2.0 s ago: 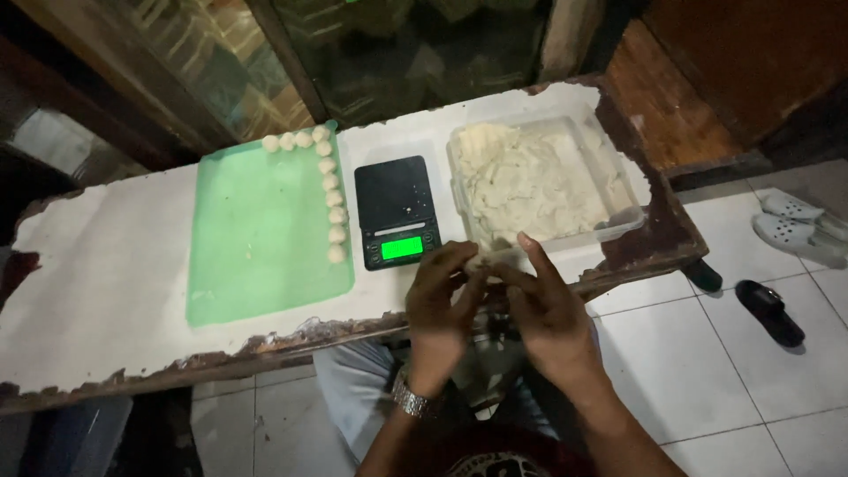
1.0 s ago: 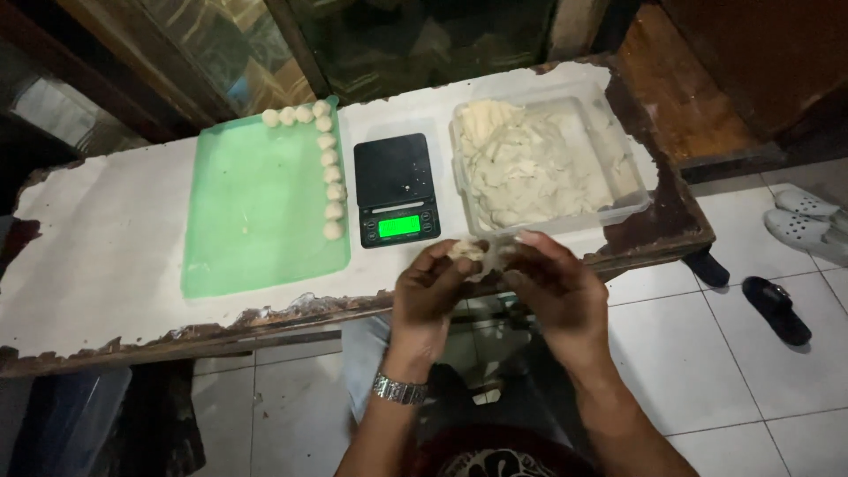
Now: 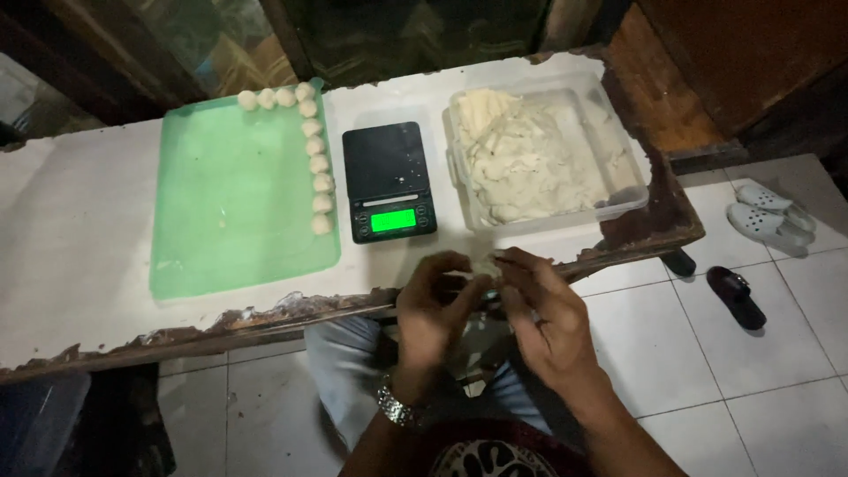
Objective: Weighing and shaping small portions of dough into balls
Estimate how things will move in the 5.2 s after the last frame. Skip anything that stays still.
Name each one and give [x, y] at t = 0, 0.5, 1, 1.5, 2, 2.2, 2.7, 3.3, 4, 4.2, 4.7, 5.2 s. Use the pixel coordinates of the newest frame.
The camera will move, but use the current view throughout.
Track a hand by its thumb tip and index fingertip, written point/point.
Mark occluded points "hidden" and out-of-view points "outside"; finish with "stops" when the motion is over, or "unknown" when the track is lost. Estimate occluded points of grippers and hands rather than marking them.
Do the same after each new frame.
small dough ball: [484, 269] [470, 280] [482, 275] [481, 289] [476, 289] [472, 281] [470, 275] [466, 278] [470, 284] [467, 291] [467, 290] [469, 284]
left hand: [485, 278]/[466, 259] [462, 287]/[447, 261] [472, 276]/[464, 260] [471, 283]/[468, 272] [485, 297]/[470, 267] [477, 282]/[464, 259] [475, 275]/[463, 264] [471, 291]/[457, 260] [461, 288]/[461, 266] [451, 286]/[450, 277] [464, 306]/[454, 274] [470, 299]/[458, 262]
right hand: [506, 287]/[495, 266] [495, 272]/[490, 262] [493, 276]/[494, 264] [482, 298]/[493, 261] [491, 280]/[496, 281] [500, 285]/[491, 271] [491, 290]/[493, 270] [479, 304]/[487, 281] [482, 297]/[481, 275] [478, 301]/[480, 279] [481, 298]/[486, 277] [482, 284]/[483, 269]

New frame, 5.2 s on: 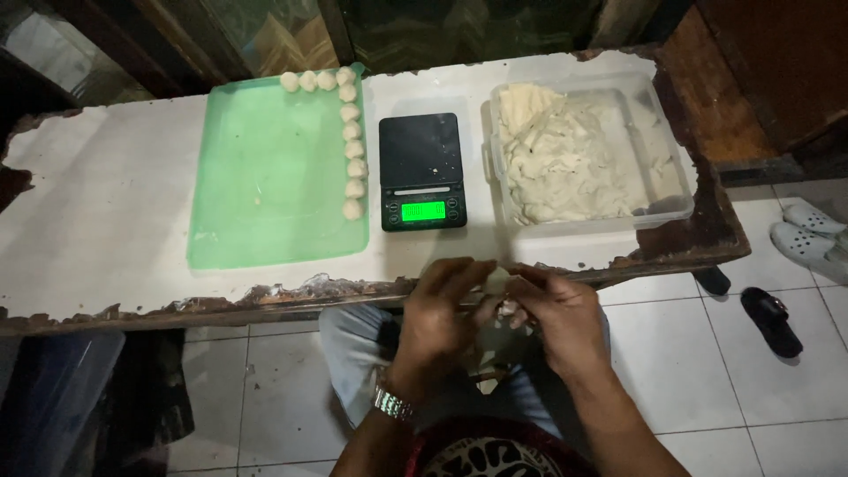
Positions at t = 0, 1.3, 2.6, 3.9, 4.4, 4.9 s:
small dough ball: [498, 281] [485, 259] [427, 145] stops
left hand: [499, 296]/[490, 258] [495, 269]/[467, 232] [423, 154]/[426, 138] [491, 266]/[489, 267] stops
right hand: [511, 282]/[513, 267] [517, 268]/[510, 270] [623, 214]/[608, 217] [625, 158]/[615, 145] [621, 150]/[621, 147] [622, 149]/[627, 150]

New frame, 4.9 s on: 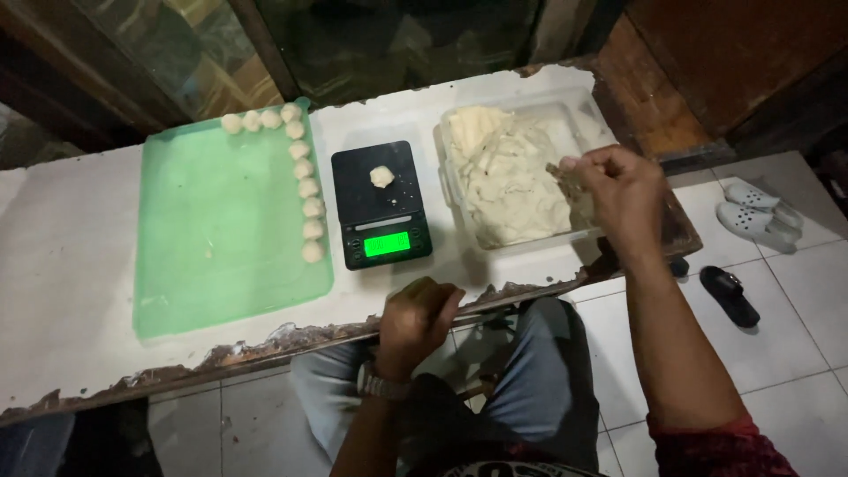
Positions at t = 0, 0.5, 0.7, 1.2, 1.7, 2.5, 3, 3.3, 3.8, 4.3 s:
tiny pinch of dough: hidden hidden hidden [554, 192] [555, 193] [566, 177] [568, 198] [559, 207] [535, 219] [473, 232]
left hand: [460, 292]/[458, 294] [484, 270]/[488, 262] [520, 229]/[522, 220] [546, 197]/[545, 198] [541, 196]/[544, 197] [553, 203]/[548, 205] [563, 207]/[560, 199] [552, 216]/[556, 204] [527, 225]/[538, 206] [465, 240]/[456, 228]
right hand: [572, 162]/[577, 162] [543, 211]/[553, 189] [541, 208]/[551, 190] [555, 197]/[555, 186] [562, 201]/[557, 186] [578, 176]/[575, 169] [577, 200]/[579, 189] [558, 207]/[562, 200] [535, 223]/[533, 214] [485, 228]/[484, 223]

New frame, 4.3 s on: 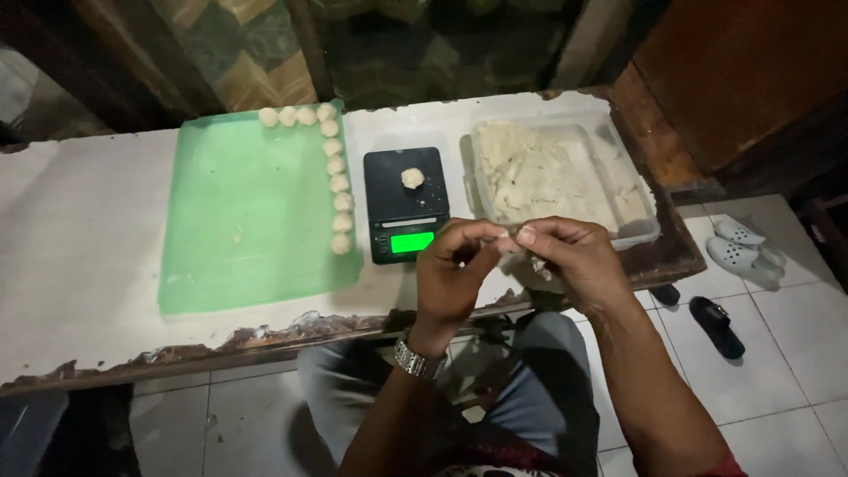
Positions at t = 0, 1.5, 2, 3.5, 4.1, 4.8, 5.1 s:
tiny pinch of dough: [513, 235] [429, 163] [414, 173] hidden hidden hidden hidden
left hand: [508, 241]/[501, 229] [340, 276]/[341, 270] [342, 282]/[347, 275] [349, 291]/[348, 284] [346, 297]/[351, 286] stops
right hand: [522, 233]/[519, 229] [430, 166]/[430, 153] [421, 173]/[414, 166] [606, 190]/[596, 189] [589, 207]/[592, 207] [569, 223]/[575, 206] [575, 226]/[580, 214]

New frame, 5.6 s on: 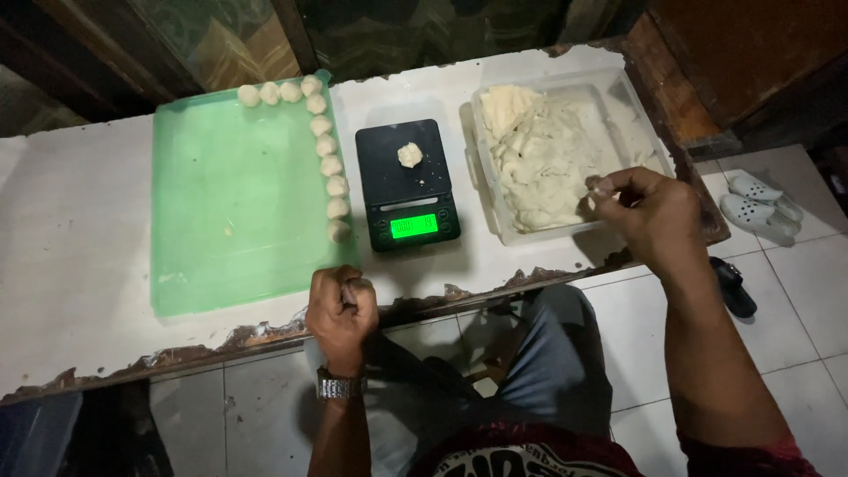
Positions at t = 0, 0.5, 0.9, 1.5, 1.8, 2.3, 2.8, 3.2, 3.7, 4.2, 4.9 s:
small dough ball: [409, 155] [409, 155] [409, 155] [409, 155] [409, 155] [409, 155] [409, 155] [409, 155] [409, 155] [391, 134] [520, 309]
left hand: [348, 283]/[357, 276] [350, 283]/[356, 278] [352, 283]/[359, 274] [351, 280]/[354, 278] [351, 279]/[356, 275] [366, 270]/[355, 299] [371, 273]/[371, 273] [364, 268]/[366, 257] [417, 169]/[416, 136] [395, 136]/[386, 114] [536, 328]/[529, 288]
right hand: [591, 201]/[594, 193] [585, 199]/[599, 186] [620, 174]/[624, 157] [423, 143]/[415, 138] [424, 148]/[410, 142] [487, 136]/[494, 125] [598, 174]/[603, 171] [585, 180]/[588, 164] [584, 172]/[592, 167] [598, 182]/[599, 179] [525, 292]/[517, 299]

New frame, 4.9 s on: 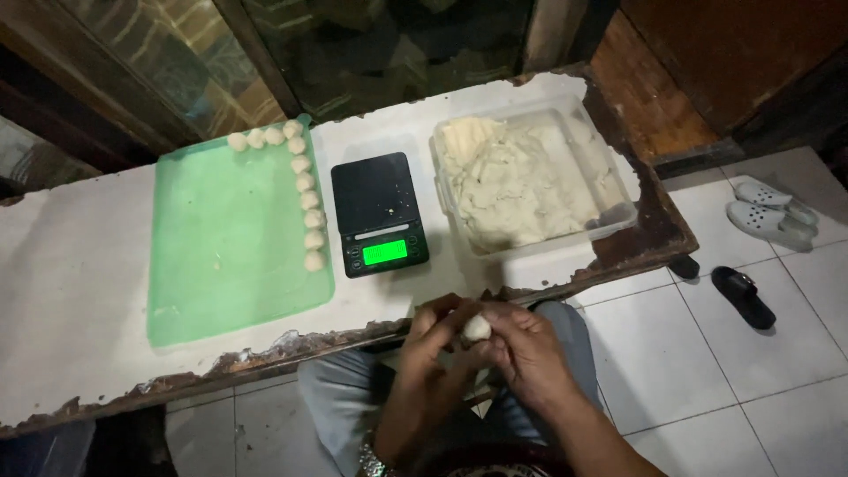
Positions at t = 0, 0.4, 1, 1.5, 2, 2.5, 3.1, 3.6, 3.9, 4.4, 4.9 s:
small dough ball: [477, 329] [469, 326] [466, 340] [458, 340] [451, 340] [459, 356] [463, 350] [459, 340] [456, 344] [455, 335] [449, 341]
left hand: [482, 347]/[479, 308] [463, 329]/[458, 320] [463, 352]/[463, 338] [455, 347]/[464, 352] [453, 350]/[451, 321] [462, 365]/[471, 354] [462, 368]/[454, 343] [463, 363]/[456, 338] [452, 357]/[463, 349] [453, 359]/[450, 325] [457, 353]/[442, 331]
right hand: [485, 313]/[478, 319] [481, 337]/[476, 317] [480, 354]/[477, 335] [468, 362]/[467, 329] [468, 356]/[457, 369] [476, 361]/[464, 325] [482, 351]/[485, 330] [478, 342]/[478, 333] [464, 353]/[452, 322] [471, 340]/[463, 317] [472, 356]/[460, 333]

